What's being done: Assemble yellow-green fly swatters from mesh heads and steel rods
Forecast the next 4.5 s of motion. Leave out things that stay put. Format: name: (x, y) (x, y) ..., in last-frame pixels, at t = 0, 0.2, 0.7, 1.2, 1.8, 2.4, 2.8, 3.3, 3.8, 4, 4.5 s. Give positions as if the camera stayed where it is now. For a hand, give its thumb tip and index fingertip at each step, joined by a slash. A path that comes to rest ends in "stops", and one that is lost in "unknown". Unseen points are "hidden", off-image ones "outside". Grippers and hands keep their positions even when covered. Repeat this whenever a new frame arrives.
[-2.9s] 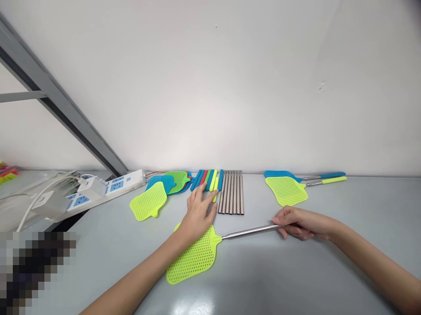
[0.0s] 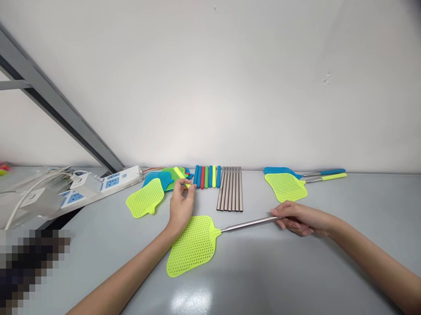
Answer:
yellow-green handle grip: (182, 178) (183, 178) (191, 176) (196, 175) (219, 178) (216, 178) (209, 177) (211, 185) (210, 184) (209, 184) (212, 189)
left hand: (194, 186)/(191, 184) (195, 186)/(192, 183) (200, 187)/(199, 184) (203, 188)/(204, 185) (217, 196)/(224, 192) (215, 195)/(222, 190) (212, 195)/(217, 189) (214, 200)/(217, 195) (214, 200)/(217, 195) (212, 200)/(217, 194) (214, 204)/(219, 201)
right hand: (275, 213)/(285, 228) (275, 212)/(285, 227) (274, 212)/(285, 227) (274, 211)/(285, 226) (275, 209)/(284, 225) (273, 204)/(280, 221) (268, 194)/(267, 207) (261, 187)/(259, 197) (254, 182)/(259, 189) (252, 182)/(257, 188) (252, 181)/(253, 186)

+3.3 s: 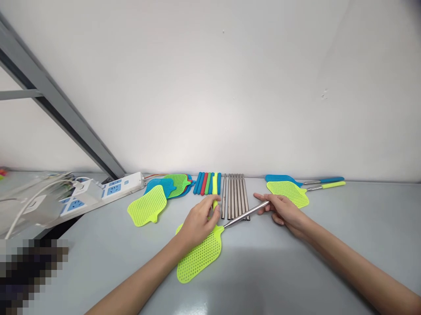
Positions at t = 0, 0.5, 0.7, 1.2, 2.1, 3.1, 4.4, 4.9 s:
yellow-green mesh swatter head on steel rod: (201, 255) (202, 255) (202, 256) (201, 256) (200, 259) (199, 262) (201, 264) (204, 274)
yellow-green handle grip: (215, 192) (215, 192) (213, 192) (217, 197) (221, 201) (224, 207) (225, 209) (231, 217)
left hand: (219, 208)/(222, 203) (218, 208)/(221, 203) (217, 208)/(221, 202) (219, 212)/(223, 209) (220, 219)/(225, 216) (220, 223)/(228, 221) (225, 227)/(231, 222) (228, 237)/(235, 235)
right hand: (264, 196)/(263, 205) (257, 190)/(263, 197) (256, 190)/(261, 196) (255, 189)/(256, 194) (258, 186)/(260, 197) (258, 189)/(265, 207) (276, 171)/(286, 187) (252, 216)/(233, 213)

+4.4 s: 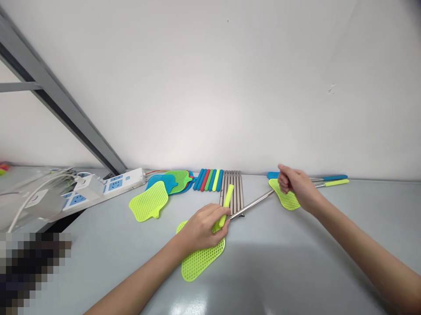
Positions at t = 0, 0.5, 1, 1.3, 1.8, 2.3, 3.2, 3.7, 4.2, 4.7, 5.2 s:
yellow-green mesh swatter head on steel rod: (203, 259) (205, 269) (205, 268) (206, 268) (204, 266) stops
yellow-green handle grip: (226, 205) (233, 213) (234, 211) (243, 196) (285, 170) (294, 167) (284, 180) (285, 184) stops
left hand: (226, 223)/(232, 218) (229, 233)/(236, 231) (230, 231)/(238, 229) (231, 231)/(238, 224) (233, 230)/(233, 219) (230, 227)/(228, 231) stops
right hand: (279, 167)/(289, 184) (255, 211)/(235, 209) (250, 207)/(232, 207) (261, 193)/(244, 191) (291, 166)/(281, 163) (296, 163)/(291, 163) (287, 169)/(287, 176) (283, 174)/(288, 180) (282, 174)/(288, 181) (282, 172)/(284, 182) (287, 168)/(282, 171)

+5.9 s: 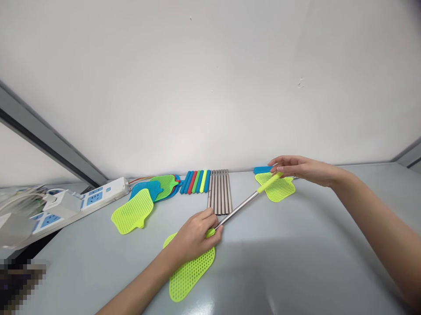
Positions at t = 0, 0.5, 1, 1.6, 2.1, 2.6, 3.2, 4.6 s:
yellow-green mesh swatter head on steel rod: (191, 270) (192, 269) (192, 272) (191, 273) (191, 273) (191, 272) (190, 273) (159, 237)
yellow-green handle grip: (269, 182) (270, 181) (265, 187) (265, 190) (264, 192) (260, 195) (258, 196) (245, 211)
left hand: (220, 227)/(216, 234) (220, 227)/(216, 233) (221, 228)/(217, 234) (221, 229)/(217, 235) (221, 229)/(217, 236) (220, 230)/(216, 236) (220, 230)/(214, 236) (219, 224)/(221, 227)
right hand: (281, 171)/(270, 167) (285, 173)/(273, 166) (279, 176)/(270, 175) (280, 178)/(272, 177) (283, 184)/(277, 184) (279, 186)/(275, 188) (275, 187)/(274, 192) (263, 203)/(272, 212)

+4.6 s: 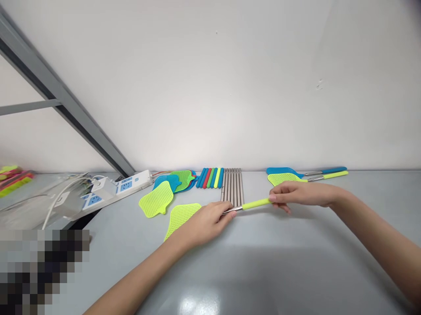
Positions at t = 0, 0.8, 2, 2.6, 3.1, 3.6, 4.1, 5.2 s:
yellow-green mesh swatter head on steel rod: (182, 218) (167, 210) (175, 203) (163, 244) (166, 229) (166, 220) (172, 208) (190, 169)
yellow-green handle grip: (257, 204) (256, 225) (246, 217) (246, 238) (247, 228) (255, 231) (253, 229) (254, 218)
left hand: (233, 213)/(234, 217) (228, 222)/(227, 228) (231, 218)/(221, 222) (234, 245)/(225, 261) (233, 231)/(230, 242) (233, 229)/(230, 237) (227, 226)/(228, 232) (235, 212)/(238, 215)
right hand: (276, 198)/(284, 208) (250, 219)/(256, 233) (250, 216)/(249, 230) (251, 240)/(256, 254) (250, 228)/(260, 242) (252, 229)/(261, 243) (248, 225)/(253, 238) (247, 210)/(249, 220)

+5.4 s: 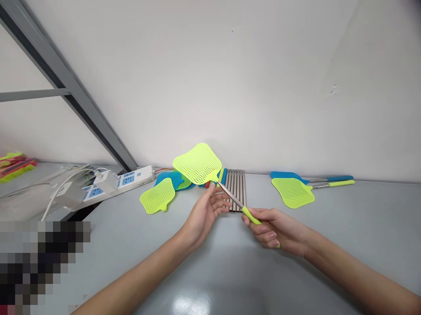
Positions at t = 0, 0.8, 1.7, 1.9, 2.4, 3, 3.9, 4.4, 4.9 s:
yellow-green mesh swatter head on steel rod: (198, 164) (204, 156) (210, 152) (218, 127) (196, 140) (204, 148) (213, 149) (214, 151) (209, 150)
yellow-green handle grip: (257, 222) (240, 242) (257, 238) (269, 252) (244, 228) (252, 225) (256, 232) (258, 236) (253, 233)
left hand: (216, 187)/(228, 191) (209, 170)/(218, 185) (229, 169)/(221, 190) (244, 165)/(228, 193) (221, 156)/(217, 170) (216, 152)/(225, 173) (220, 155)/(235, 176) (218, 156)/(232, 176) (219, 155)/(224, 170)
right hand: (251, 212)/(249, 224) (240, 230)/(234, 242) (253, 232)/(266, 248) (265, 247)/(280, 266) (244, 221)/(230, 220) (246, 218)/(243, 224) (253, 209)/(245, 229) (255, 206)/(244, 226) (253, 207)/(243, 226)

